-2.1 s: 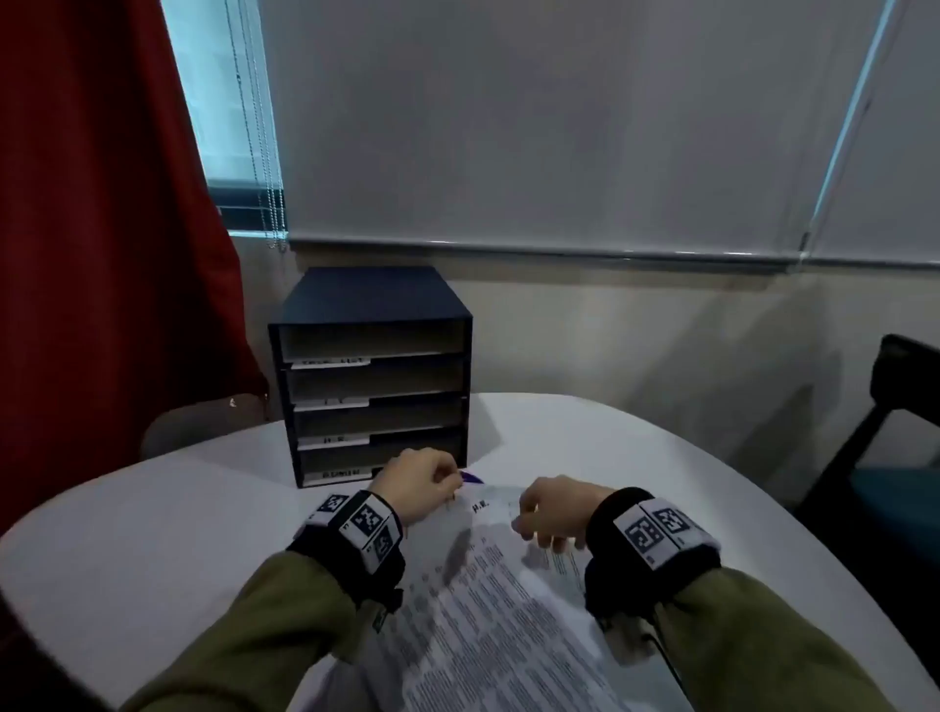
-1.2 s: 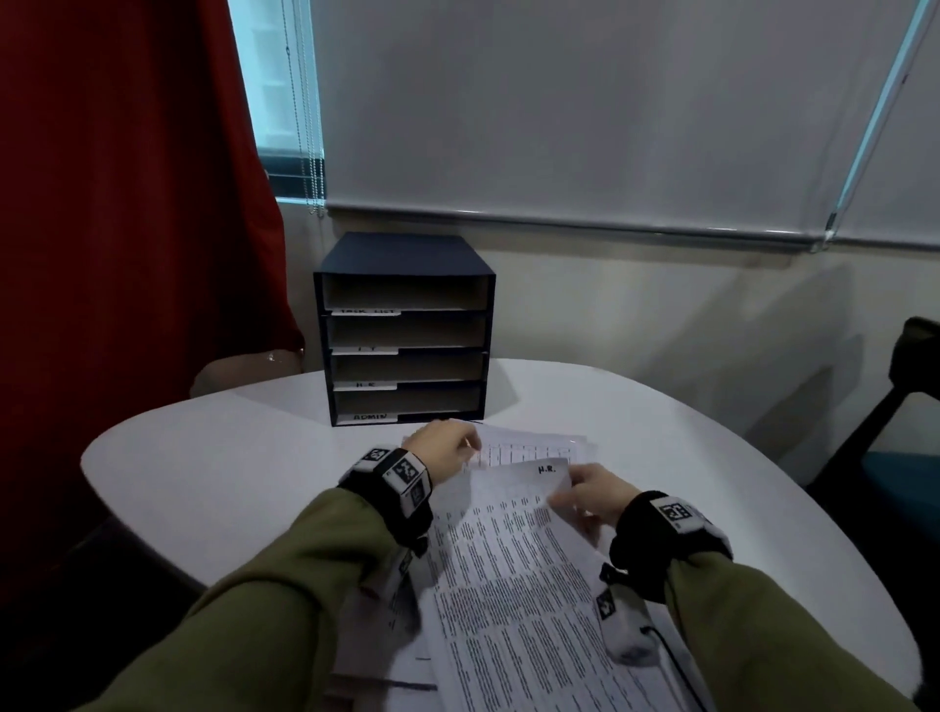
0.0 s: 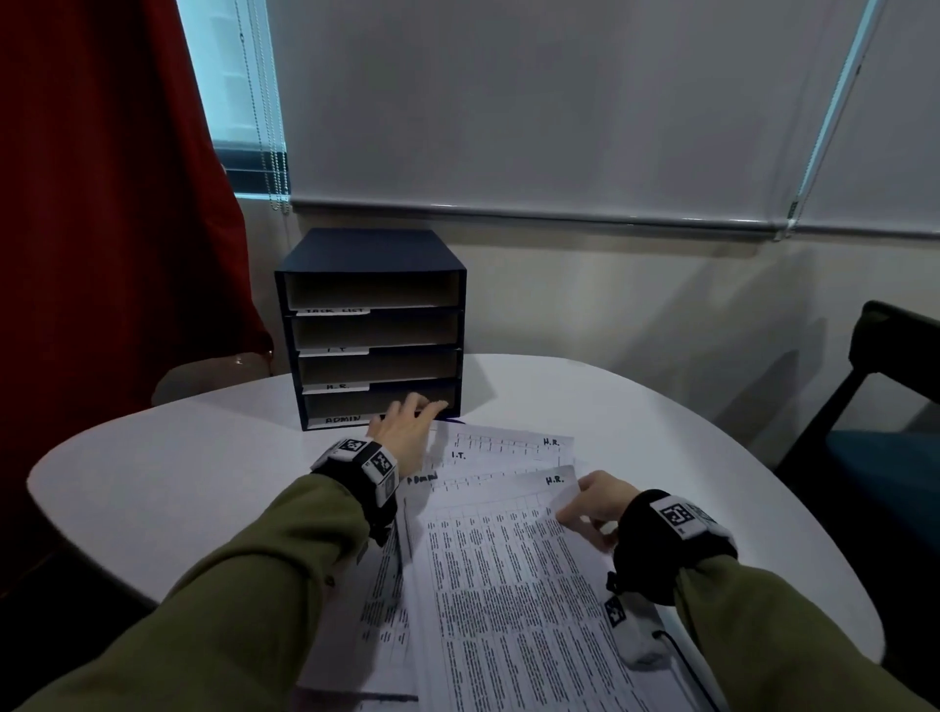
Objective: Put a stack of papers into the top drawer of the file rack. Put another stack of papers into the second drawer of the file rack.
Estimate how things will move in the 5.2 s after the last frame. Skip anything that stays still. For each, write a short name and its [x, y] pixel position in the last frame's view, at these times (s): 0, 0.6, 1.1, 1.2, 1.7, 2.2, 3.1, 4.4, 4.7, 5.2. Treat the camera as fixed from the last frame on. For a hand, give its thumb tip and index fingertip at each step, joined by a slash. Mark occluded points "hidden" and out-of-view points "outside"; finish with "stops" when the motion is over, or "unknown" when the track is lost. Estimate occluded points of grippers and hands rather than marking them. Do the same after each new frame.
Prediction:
printed papers marked H.R.: [514, 602] [516, 577] [488, 425] [494, 406] [481, 347] [461, 385] [374, 388] hidden hidden hidden
printed papers marked I.T.: [485, 461] [485, 461] [485, 461] [485, 461] [485, 461] [485, 461] [485, 461] [485, 461] [466, 471] [466, 473]
printed papers marked Admin: [433, 492] [433, 492] [433, 492] [433, 492] [433, 492] [433, 492] [433, 492] [433, 492] [498, 582] [476, 592]
left hand: [419, 446]/[441, 403] [448, 400]/[451, 406] [365, 197]/[372, 202] [386, 195]/[389, 198] [407, 305]/[392, 266] [394, 413]/[373, 376] [315, 425]/[328, 409] [397, 475]/[419, 479] [395, 460]/[417, 463] [385, 454]/[387, 457]
right hand: [570, 529]/[566, 520] [581, 520]/[570, 514] [576, 387]/[566, 381] [581, 336]/[574, 326] [563, 291]/[592, 285] [535, 417]/[527, 412] [439, 405]/[443, 410] [544, 508]/[548, 484] [543, 485]/[538, 475] [545, 499]/[540, 490]

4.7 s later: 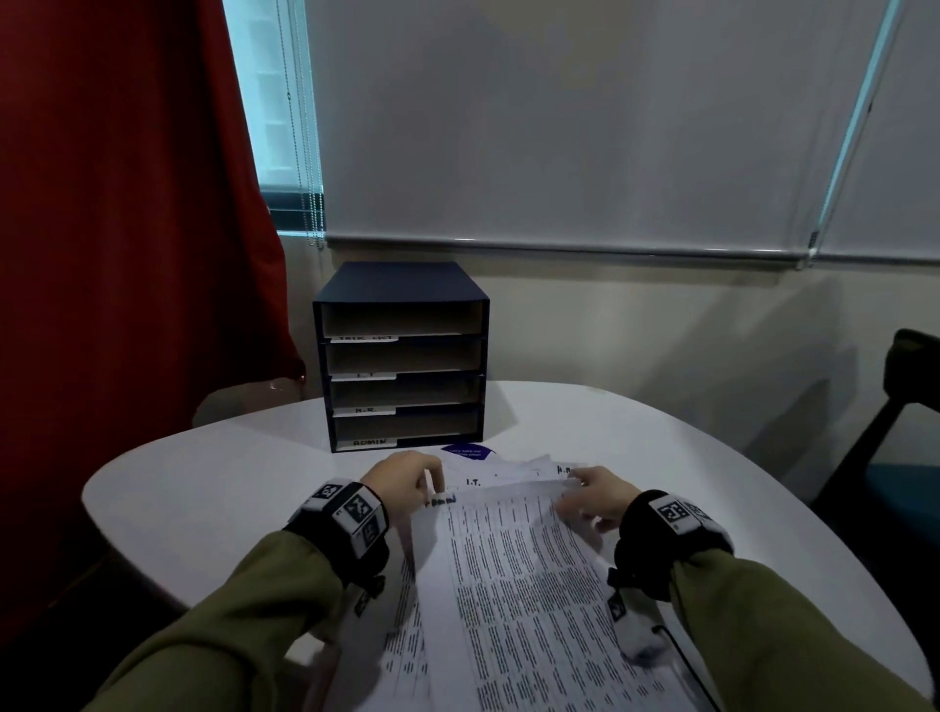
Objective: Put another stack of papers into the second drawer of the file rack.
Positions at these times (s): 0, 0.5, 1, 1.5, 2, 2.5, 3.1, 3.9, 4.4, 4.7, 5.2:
printed papers marked I.T.: [492, 483] [489, 487] [481, 490] [512, 512] [497, 478] [495, 402] [510, 434] [499, 412] [425, 443] [410, 405] [408, 364]
printed papers marked Admin: [521, 602] [500, 606] [505, 615] [529, 616] stops
left hand: [421, 480]/[443, 484] [411, 475]/[413, 477] [414, 512]/[421, 488] [438, 482]/[452, 451] [440, 447]/[433, 439] [417, 343]/[430, 349] [419, 348]/[418, 325] [442, 438]/[426, 422] [353, 455]/[349, 444] [342, 449]/[356, 442] [363, 389]/[357, 388]
right hand: [565, 509]/[561, 499] [568, 522]/[563, 513] [549, 519]/[557, 496] [586, 546]/[575, 533] [573, 489]/[564, 489] [561, 368]/[573, 372] [578, 332]/[620, 298] [539, 469]/[552, 455] [493, 472]/[478, 457] [470, 416]/[471, 411] [466, 382]/[465, 379]

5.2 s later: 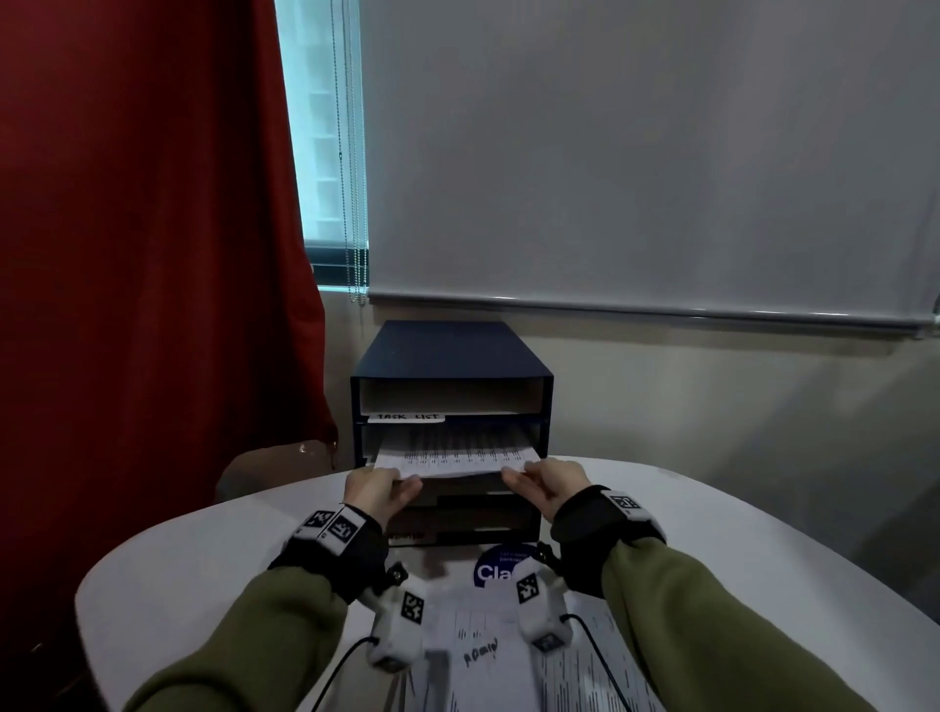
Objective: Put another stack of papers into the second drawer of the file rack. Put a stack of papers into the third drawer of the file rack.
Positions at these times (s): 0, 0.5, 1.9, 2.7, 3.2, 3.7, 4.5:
printed papers marked Admin: [492, 661] [492, 661] outside [607, 572] [554, 539] [464, 596] [464, 530]
left hand: [401, 480]/[394, 474] [389, 468]/[388, 452] [504, 573]/[511, 582] [518, 558]/[501, 519] [461, 540]/[465, 529] [384, 622]/[393, 623] [406, 537]/[413, 524]
right hand: [524, 475]/[520, 468] [518, 473]/[513, 480] [680, 603]/[683, 609] [690, 534]/[693, 531] [647, 586]/[624, 560] [561, 608]/[558, 607] [524, 524]/[524, 515]

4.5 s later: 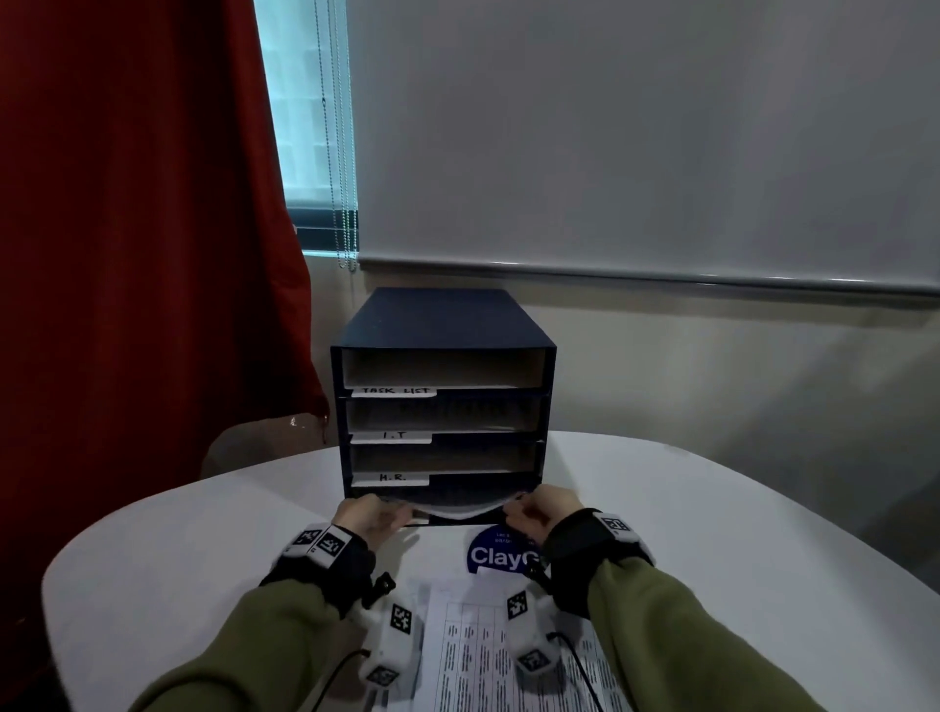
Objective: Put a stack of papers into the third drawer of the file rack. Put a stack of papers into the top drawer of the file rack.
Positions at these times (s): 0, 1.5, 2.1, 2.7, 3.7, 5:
printed papers marked Task List: [477, 653] outside [556, 711] outside outside outside
fanned papers with mixed labels: hidden [588, 610] [586, 593] [594, 637] [601, 633] [578, 682]
left hand: [394, 519]/[402, 505] [497, 623]/[497, 623] [492, 582]/[507, 582] [509, 672]/[518, 652] [510, 589]/[510, 593] [437, 667]/[449, 626]
right hand: [521, 505]/[521, 496] outside/[700, 678] [703, 671]/[701, 651] outside/[721, 691] outside outside

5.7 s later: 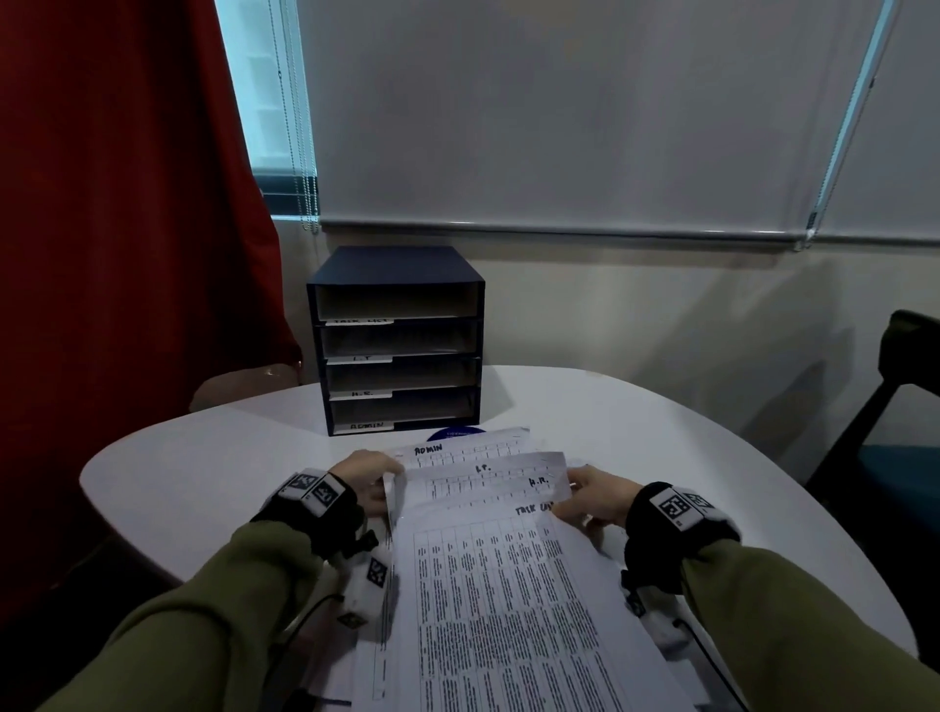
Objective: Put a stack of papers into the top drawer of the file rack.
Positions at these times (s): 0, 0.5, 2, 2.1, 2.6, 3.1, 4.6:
printed papers marked Task List: [507, 617] [497, 613] [419, 605] [421, 606] [579, 442] [608, 401] [482, 405]
fanned papers with mixed labels: [477, 473] [474, 468] [403, 459] [404, 460] [444, 497] stops
left hand: [397, 477]/[398, 473] [416, 501]/[405, 489] [332, 541]/[338, 508] [332, 538]/[336, 507] [405, 547]/[404, 503] [406, 461]/[400, 446] [421, 417]/[397, 390]
right hand: [558, 513]/[554, 502] [553, 516]/[548, 506] [543, 477]/[543, 472] [561, 461]/[563, 458] [639, 384]/[632, 381] [680, 351]/[690, 349] [535, 418]/[551, 405]

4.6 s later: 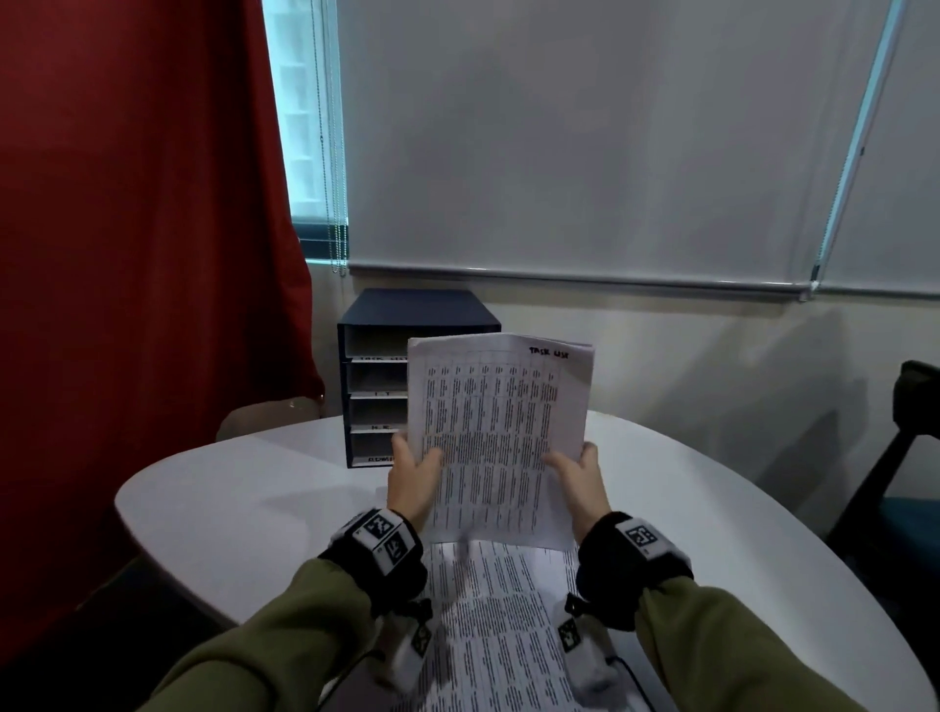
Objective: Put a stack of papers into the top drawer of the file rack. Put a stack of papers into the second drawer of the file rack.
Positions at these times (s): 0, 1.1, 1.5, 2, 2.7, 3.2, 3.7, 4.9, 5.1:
printed papers marked Task List: [496, 440] [426, 364] [421, 342] stops
printed sheet marked I.T.: hidden hidden hidden hidden [558, 567] [558, 567] [535, 563] [618, 419] [633, 387]
fanned papers with mixed labels: [499, 624] [499, 624] [499, 624] [499, 624] [499, 624] [458, 594] [440, 586] [483, 598] [478, 579]
left hand: [439, 450]/[417, 424] [367, 397]/[365, 388] [382, 357]/[385, 351] [406, 395]/[411, 399] [401, 545]/[366, 483] [367, 545]/[382, 523] [345, 555]/[358, 531] [413, 517]/[413, 510] [429, 463]/[422, 460]
right hand: [547, 455]/[562, 443] [493, 388]/[497, 385] [473, 348]/[473, 347] [482, 407]/[477, 411] [580, 557]/[560, 559] [594, 519]/[585, 517] [542, 528]/[546, 517] [681, 374]/[682, 362] [706, 354]/[708, 343]

